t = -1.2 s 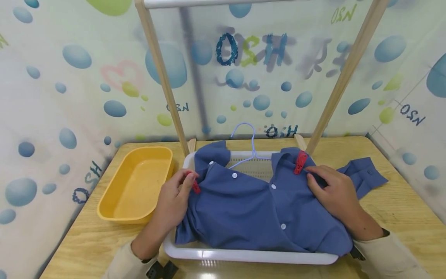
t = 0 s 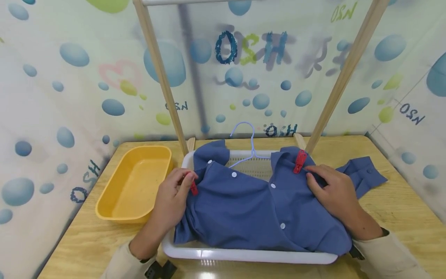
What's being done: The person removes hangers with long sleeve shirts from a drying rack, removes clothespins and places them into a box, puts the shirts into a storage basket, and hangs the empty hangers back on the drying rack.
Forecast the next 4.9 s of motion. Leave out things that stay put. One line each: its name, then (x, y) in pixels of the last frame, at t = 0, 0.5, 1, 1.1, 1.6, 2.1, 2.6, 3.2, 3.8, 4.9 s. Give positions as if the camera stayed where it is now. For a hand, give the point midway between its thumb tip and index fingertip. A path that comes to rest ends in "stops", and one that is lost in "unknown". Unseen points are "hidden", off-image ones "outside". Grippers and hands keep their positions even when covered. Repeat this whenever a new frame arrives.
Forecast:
left hand: (192, 175) (192, 175) (192, 175) (192, 175) (190, 174) (188, 173) (187, 173) (187, 172) (186, 172) (183, 171)

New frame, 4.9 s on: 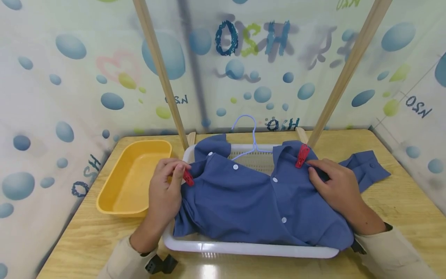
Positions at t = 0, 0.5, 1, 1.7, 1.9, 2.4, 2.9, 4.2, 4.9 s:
red clothespin: (188, 177) (187, 177) (187, 176) (186, 174) (185, 174) (184, 172) (179, 169) (136, 168) (132, 176)
left hand: (183, 166) (182, 166) (181, 165) (180, 164) (179, 164) (177, 163) (176, 163) (141, 167) (139, 174)

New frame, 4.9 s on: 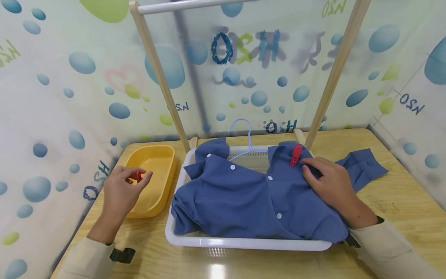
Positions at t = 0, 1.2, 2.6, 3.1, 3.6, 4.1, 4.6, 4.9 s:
light blue hanger: (250, 147) (250, 147) (250, 147) (250, 147) (251, 147) (250, 148) (249, 148) (247, 129)
red clothespin: (137, 177) (147, 190) (151, 191) (151, 193) (147, 201) stops
left hand: (144, 176) (152, 189) (152, 191) (153, 192) (154, 186) (171, 154) (221, 144) (248, 147)

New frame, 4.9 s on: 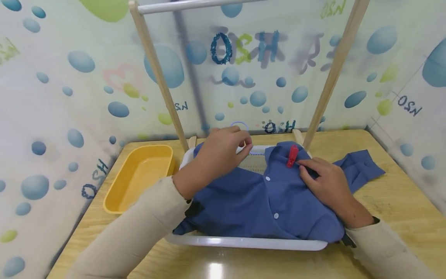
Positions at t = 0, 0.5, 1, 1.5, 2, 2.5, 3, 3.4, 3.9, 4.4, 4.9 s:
light blue hanger: (245, 129) (236, 125) (244, 132) (244, 146) (243, 148) stops
left hand: (246, 147) (273, 152) (285, 151) (292, 153) (288, 153) (288, 152) (289, 152) (292, 154) (292, 153) (292, 157) (291, 158)

